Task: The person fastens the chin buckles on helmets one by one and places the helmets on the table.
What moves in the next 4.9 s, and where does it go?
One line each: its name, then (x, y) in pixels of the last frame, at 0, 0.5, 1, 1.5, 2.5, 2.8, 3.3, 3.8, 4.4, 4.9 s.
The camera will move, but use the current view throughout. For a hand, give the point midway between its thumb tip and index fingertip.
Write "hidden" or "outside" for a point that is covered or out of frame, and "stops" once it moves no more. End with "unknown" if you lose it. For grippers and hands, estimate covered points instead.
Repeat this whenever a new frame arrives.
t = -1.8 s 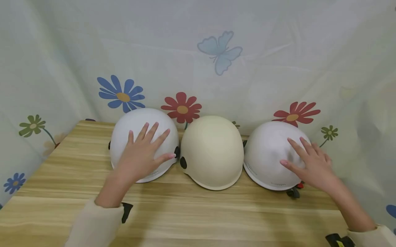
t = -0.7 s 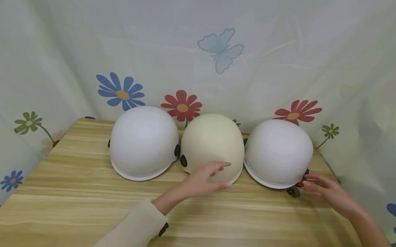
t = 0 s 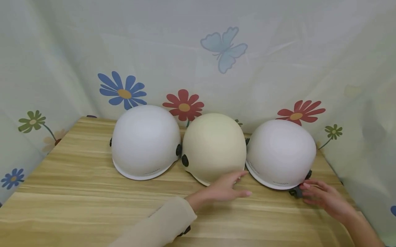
white helmet with chin strap: (281, 154) (281, 154) (281, 154) (281, 153) (283, 147) (285, 145) (286, 139) (286, 137) (288, 139) (291, 142)
left hand: (245, 180) (253, 175) (255, 175) (259, 169) (261, 164) (264, 163) (271, 166) (269, 165) (266, 167) (269, 165)
right hand: (300, 183) (297, 183) (295, 184) (296, 184) (303, 170) (306, 166) (305, 156) (301, 152) (304, 151) (310, 150)

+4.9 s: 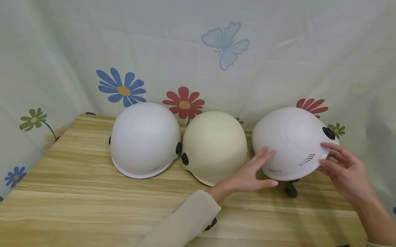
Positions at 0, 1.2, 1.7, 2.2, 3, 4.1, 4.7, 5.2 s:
white helmet with chin strap: (292, 143) (289, 146) (283, 150) (282, 150) (294, 156) (296, 160) (299, 164) (300, 164)
left hand: (270, 165) (265, 164) (262, 160) (261, 159) (260, 158) (260, 161) (258, 163) (258, 164)
right hand: (312, 151) (303, 150) (299, 156) (298, 166) (286, 177) (285, 178) (345, 154) (338, 158)

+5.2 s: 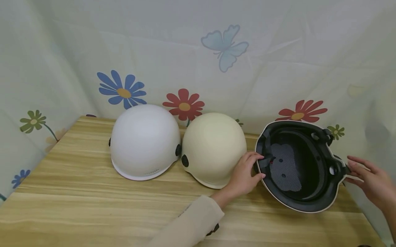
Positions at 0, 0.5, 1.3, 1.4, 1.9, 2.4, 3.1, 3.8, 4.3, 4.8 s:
right hand: (338, 158) (343, 154) (339, 147) (331, 150) (325, 153) (319, 148) (335, 150) (313, 171) (299, 173) (300, 182)

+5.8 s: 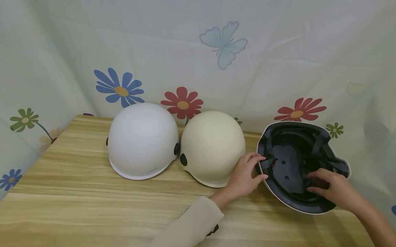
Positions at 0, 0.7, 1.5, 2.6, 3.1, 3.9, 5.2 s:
white helmet with chin strap: (302, 167) (300, 165) (300, 165) (295, 165) (293, 163) (291, 161) (289, 162)
right hand: (300, 183) (310, 172) (313, 171) (303, 177) (301, 174) stops

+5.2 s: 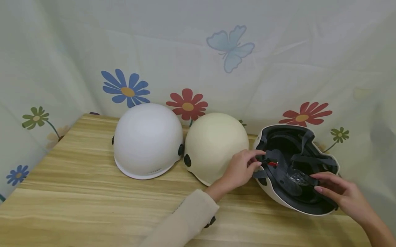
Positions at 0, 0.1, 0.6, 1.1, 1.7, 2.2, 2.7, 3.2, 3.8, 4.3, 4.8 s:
left hand: (257, 158) (257, 159) (257, 160) (253, 155) (257, 150) (259, 146) (261, 148) (261, 152) (267, 157) stops
right hand: (305, 180) (305, 179) (305, 180) (304, 180) (306, 175) (304, 160) (292, 162) (290, 162) (286, 163) stops

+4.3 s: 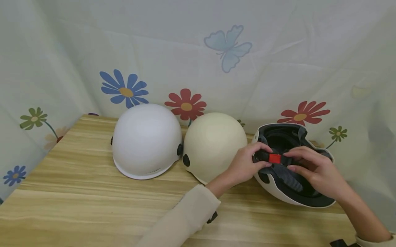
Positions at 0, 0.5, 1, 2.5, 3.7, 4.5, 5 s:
left hand: (266, 157) (266, 156) (266, 155) (266, 156) (268, 153) (255, 162) (252, 163)
right hand: (280, 162) (282, 162) (281, 162) (280, 161) (278, 160) (276, 180) (272, 191)

